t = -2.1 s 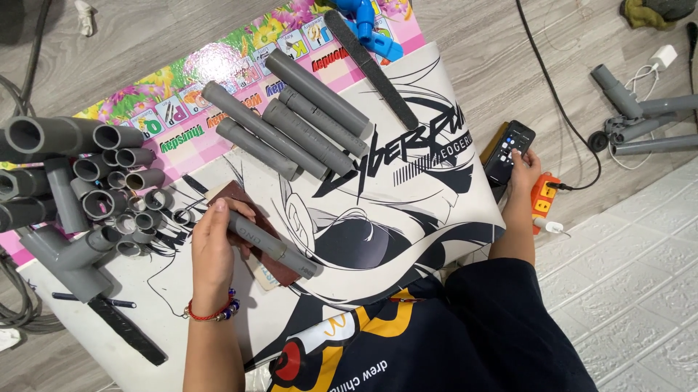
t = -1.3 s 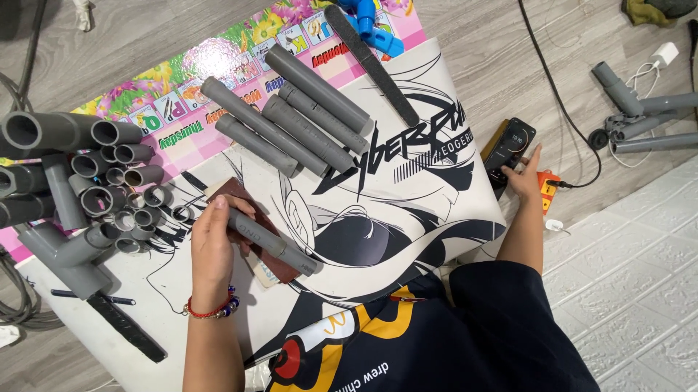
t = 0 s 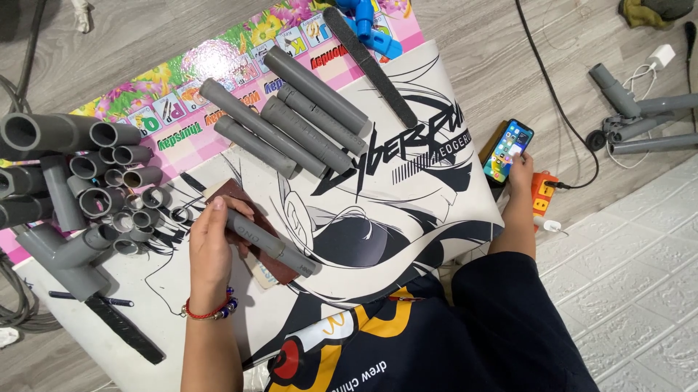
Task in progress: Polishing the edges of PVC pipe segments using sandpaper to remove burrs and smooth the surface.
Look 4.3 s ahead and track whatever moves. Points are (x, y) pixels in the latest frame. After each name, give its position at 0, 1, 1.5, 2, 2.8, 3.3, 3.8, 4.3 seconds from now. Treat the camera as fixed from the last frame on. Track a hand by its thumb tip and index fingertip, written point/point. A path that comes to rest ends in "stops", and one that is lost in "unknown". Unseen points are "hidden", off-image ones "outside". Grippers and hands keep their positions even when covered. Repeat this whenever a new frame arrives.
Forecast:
right hand: (514, 152)/(520, 153) (533, 148)/(542, 137) (516, 142)/(541, 143) (519, 142)/(521, 146) (510, 138)/(523, 144) (523, 146)/(525, 147) (512, 156)/(523, 151) (511, 161)/(524, 153)

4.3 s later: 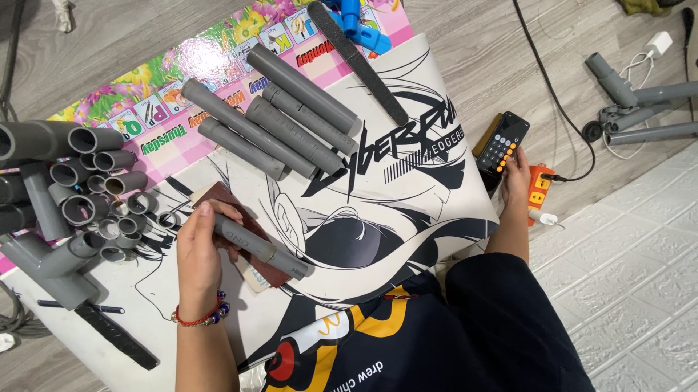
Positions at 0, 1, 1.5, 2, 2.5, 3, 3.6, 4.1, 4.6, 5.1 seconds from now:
right hand: (507, 156)/(521, 148) (506, 159)/(519, 149) (503, 135)/(520, 146) (512, 141)/(517, 144) (501, 153)/(517, 147) (509, 154)/(519, 148) (514, 145)/(518, 149) (500, 154)/(516, 148) (481, 164)/(516, 148) (496, 169)/(517, 150)

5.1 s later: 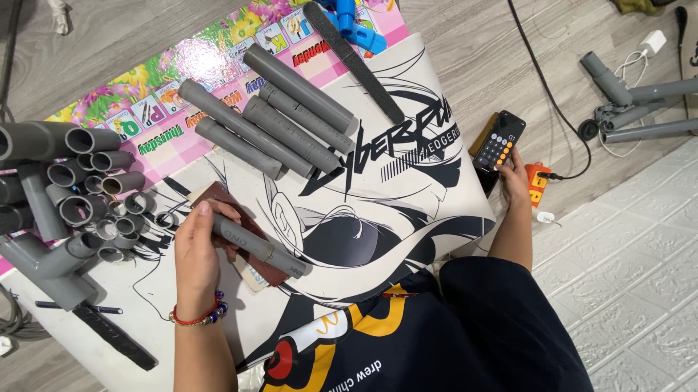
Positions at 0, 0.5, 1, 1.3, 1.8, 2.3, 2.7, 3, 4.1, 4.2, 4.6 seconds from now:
right hand: (494, 168)/(515, 148) (504, 143)/(512, 147) (506, 132)/(513, 144) (503, 147)/(512, 146) (508, 150)/(512, 147) (496, 135)/(511, 145) (497, 150)/(512, 147) (493, 155)/(511, 144) (511, 142)/(511, 144) (508, 145)/(511, 145) (486, 155)/(518, 148)

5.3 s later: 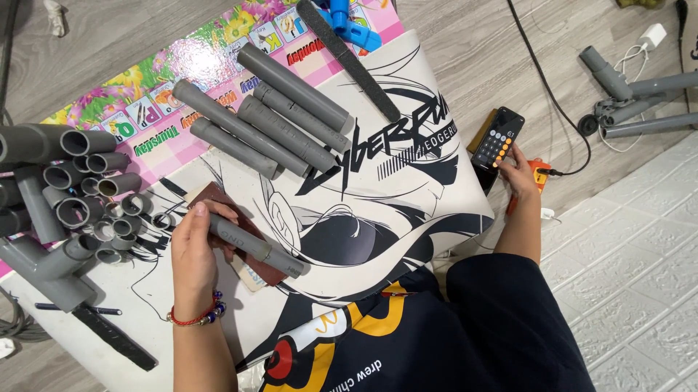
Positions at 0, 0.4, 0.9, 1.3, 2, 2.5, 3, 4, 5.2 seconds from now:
right hand: (496, 162)/(514, 145) (500, 154)/(513, 144) (494, 132)/(513, 142) (497, 133)/(515, 141) (492, 154)/(513, 140) (498, 149)/(512, 141) (513, 141)/(515, 143) (478, 157)/(514, 138) (495, 165)/(515, 148)

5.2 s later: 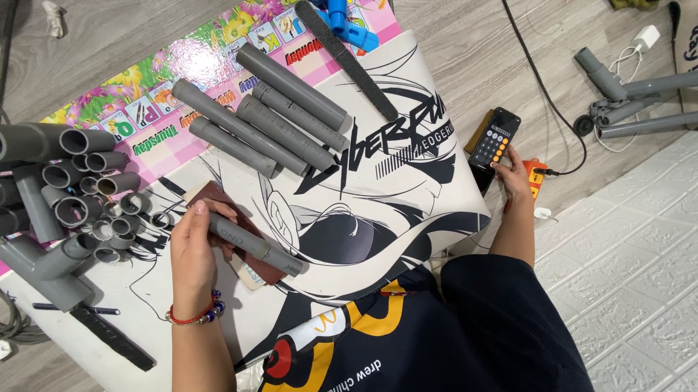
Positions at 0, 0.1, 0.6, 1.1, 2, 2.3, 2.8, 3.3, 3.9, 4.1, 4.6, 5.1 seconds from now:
right hand: (492, 165)/(511, 148) (494, 163)/(511, 148) (497, 144)/(508, 144) (503, 131)/(508, 140) (494, 147)/(509, 144) (493, 146)/(509, 144) (502, 152)/(510, 147) (498, 154)/(509, 148) (498, 156)/(509, 148) (500, 154)/(509, 148) (499, 138)/(507, 145) (491, 131)/(507, 144)

